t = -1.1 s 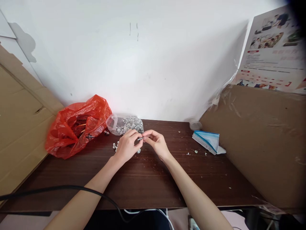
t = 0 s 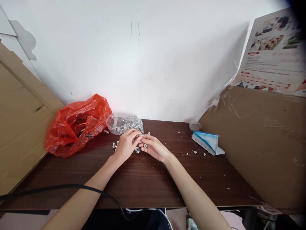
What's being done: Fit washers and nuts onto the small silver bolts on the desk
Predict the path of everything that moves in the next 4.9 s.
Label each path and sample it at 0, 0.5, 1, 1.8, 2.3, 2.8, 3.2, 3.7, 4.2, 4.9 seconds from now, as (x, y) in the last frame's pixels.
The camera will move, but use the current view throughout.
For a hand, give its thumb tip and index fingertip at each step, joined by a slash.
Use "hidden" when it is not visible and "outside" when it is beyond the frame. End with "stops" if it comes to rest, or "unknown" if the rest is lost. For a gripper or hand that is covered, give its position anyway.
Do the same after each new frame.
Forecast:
small silver nut: (145, 146) (146, 146) (149, 142) (144, 135) (144, 136) hidden hidden hidden hidden hidden
right hand: (141, 139)/(141, 138) (140, 139)/(140, 139) (144, 136)/(142, 134) (145, 137)/(145, 132) (144, 137)/(144, 133) (144, 137)/(142, 135) (144, 137)/(141, 135) (144, 136)/(142, 136) (145, 136)/(142, 134) (145, 135)/(144, 137)

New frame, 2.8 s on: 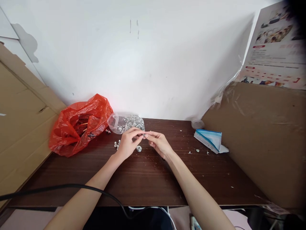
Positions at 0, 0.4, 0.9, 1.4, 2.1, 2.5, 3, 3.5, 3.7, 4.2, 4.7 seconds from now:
left hand: (143, 136)/(147, 133) (143, 137)/(147, 134) (142, 136)/(148, 133) (143, 135)/(147, 132) (145, 136)/(145, 134) (144, 136)/(146, 136) (142, 136)/(147, 127) (143, 136)/(145, 135) (143, 137)/(144, 135) (134, 126)/(134, 123) (132, 124)/(131, 121)
right hand: (145, 136)/(143, 133) (145, 136)/(142, 134) (145, 135)/(143, 135) (146, 135)/(143, 133) (146, 134)/(145, 136) (146, 134)/(144, 134) (144, 137)/(145, 134) (144, 136)/(143, 133) (145, 135)/(144, 133) (141, 141)/(141, 139) (139, 150)/(138, 147)

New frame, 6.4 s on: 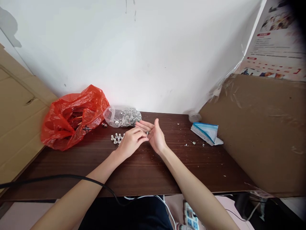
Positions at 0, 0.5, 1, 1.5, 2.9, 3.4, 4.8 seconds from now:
small silver bolt: (147, 134) (147, 135) (146, 135) (141, 129) (141, 125) stops
left hand: (148, 138)/(146, 139) (147, 139)/(149, 135) (147, 138)/(147, 133) (143, 133)/(141, 126) (141, 128)/(142, 127) (142, 128)/(141, 128) (137, 123)/(135, 119)
right hand: (157, 117)/(140, 122) (159, 117)/(144, 117) (161, 115)/(144, 118) (142, 127)/(139, 130) (142, 127)/(140, 131) (142, 127)/(140, 132) (144, 126)/(140, 130)

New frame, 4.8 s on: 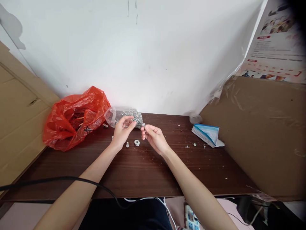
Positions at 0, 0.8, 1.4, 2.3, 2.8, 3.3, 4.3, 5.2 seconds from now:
small silver nut: hidden hidden (143, 126) (145, 128) (142, 129) (146, 131) hidden (146, 131)
left hand: (138, 124)/(136, 120) (141, 126)/(141, 124) (140, 127)/(142, 125) (141, 128)/(143, 126) (142, 129)/(144, 127) (142, 130)/(145, 127) stops
right hand: (145, 127)/(141, 131) (141, 130)/(143, 127) (144, 126)/(145, 125) (144, 128)/(144, 131) (145, 127)/(144, 133) (145, 128)/(144, 135) stops

